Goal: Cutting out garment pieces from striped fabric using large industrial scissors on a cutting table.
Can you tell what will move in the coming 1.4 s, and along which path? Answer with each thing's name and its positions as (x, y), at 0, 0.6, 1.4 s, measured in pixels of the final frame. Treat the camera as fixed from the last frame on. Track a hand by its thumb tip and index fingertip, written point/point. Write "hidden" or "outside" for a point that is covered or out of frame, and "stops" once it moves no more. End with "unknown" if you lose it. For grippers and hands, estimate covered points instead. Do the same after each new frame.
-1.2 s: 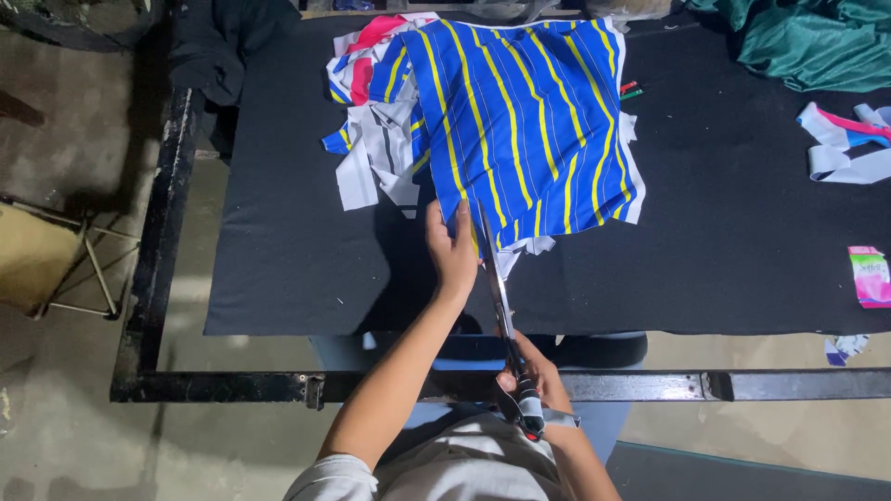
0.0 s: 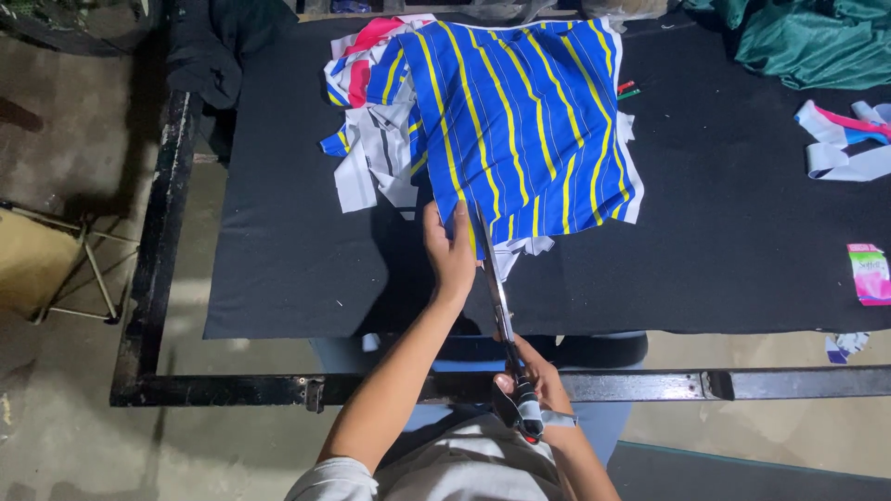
large industrial scissors: (507, 334) (507, 333) (553, 364)
right hand: (495, 375)/(492, 335) (495, 374)/(493, 335) (556, 418)/(549, 356)

